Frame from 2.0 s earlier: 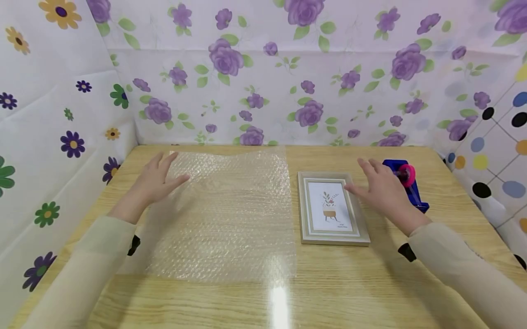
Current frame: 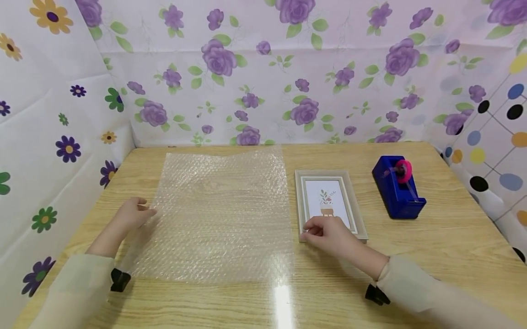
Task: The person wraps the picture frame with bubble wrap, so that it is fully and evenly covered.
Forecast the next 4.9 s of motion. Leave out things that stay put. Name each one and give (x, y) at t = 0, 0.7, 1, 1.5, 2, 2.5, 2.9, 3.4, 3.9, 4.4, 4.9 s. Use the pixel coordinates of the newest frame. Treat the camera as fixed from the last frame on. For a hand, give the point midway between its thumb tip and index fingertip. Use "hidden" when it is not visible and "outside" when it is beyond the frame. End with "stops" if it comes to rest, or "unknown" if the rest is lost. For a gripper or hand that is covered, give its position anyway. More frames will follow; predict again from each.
clear bubble wrap sheet: (219, 217) (219, 217) (220, 217) (220, 218) (225, 221) (228, 223) (230, 222) stops
left hand: (150, 205) (147, 209) (148, 210) (150, 209) (151, 202) (154, 198) (151, 206) (147, 228) (150, 242) (147, 235) (141, 213)
right hand: (298, 233) (288, 247) (290, 244) (295, 237) (303, 226) (308, 218) (312, 206) (311, 191) (311, 179) (313, 177) (328, 177)

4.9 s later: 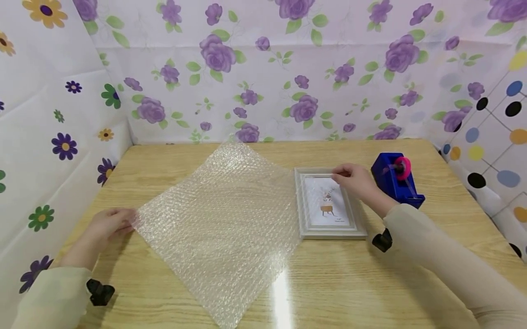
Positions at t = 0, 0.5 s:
right hand: (327, 174) (346, 188)

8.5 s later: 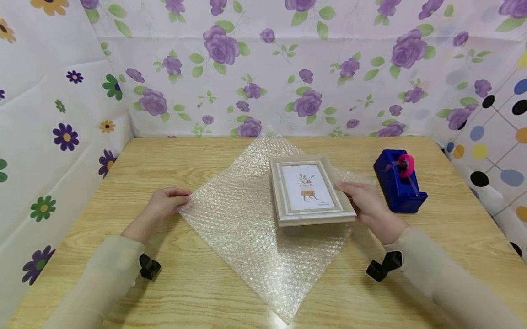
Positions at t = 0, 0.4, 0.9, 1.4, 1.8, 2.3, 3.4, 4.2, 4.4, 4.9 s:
beige picture frame: (310, 188) (304, 187) (291, 187) (288, 195) stops
left hand: (191, 195) (190, 197) (193, 198) (194, 199) (194, 198) (194, 197) (196, 192) (195, 183) (204, 185) (237, 211)
right hand: (328, 182) (322, 183) (313, 185) (307, 190) (307, 192) (306, 192) (307, 195) (313, 196) (312, 203) (312, 223)

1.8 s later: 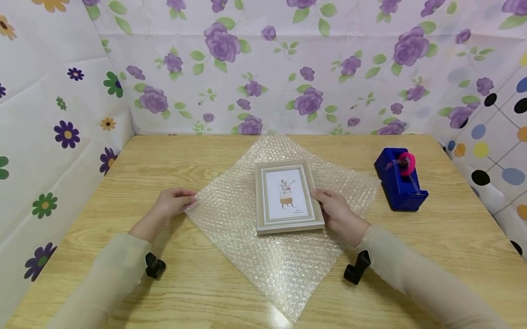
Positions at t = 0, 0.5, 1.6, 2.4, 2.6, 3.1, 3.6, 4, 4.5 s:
left hand: (195, 196) (195, 195) (197, 190) (196, 181) (205, 183) (238, 209) (251, 245) stops
right hand: (308, 190) (307, 190) (308, 193) (314, 195) (313, 201) (313, 221) (315, 235) (318, 244) (317, 241)

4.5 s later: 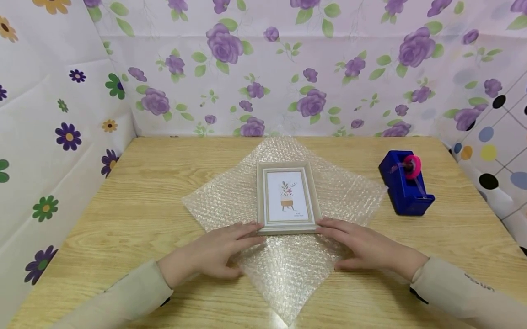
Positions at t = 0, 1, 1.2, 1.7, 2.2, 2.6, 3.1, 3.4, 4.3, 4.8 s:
clear bubble wrap sheet: (284, 214) (285, 204) (285, 202) (285, 199) stops
left hand: (251, 251) (255, 235) (256, 229) (257, 217) (254, 209) (253, 204) (254, 201) (254, 206) (261, 215) (268, 227)
right hand: (320, 246) (319, 241) (320, 238) (319, 223) (315, 215) (311, 207) (308, 204) (308, 205) stops

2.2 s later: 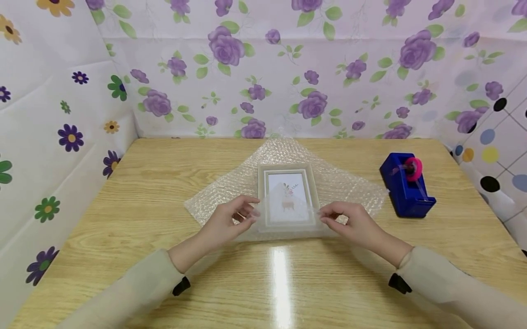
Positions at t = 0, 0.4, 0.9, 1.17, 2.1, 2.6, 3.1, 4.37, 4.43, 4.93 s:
left hand: (255, 210) (255, 205) (255, 203) (255, 207) (262, 217) (269, 228) (269, 228) (269, 233) stops
right hand: (316, 216) (312, 208) (310, 206) (309, 207) (308, 210) (307, 210) (308, 207) (305, 155) (305, 154) (301, 151)

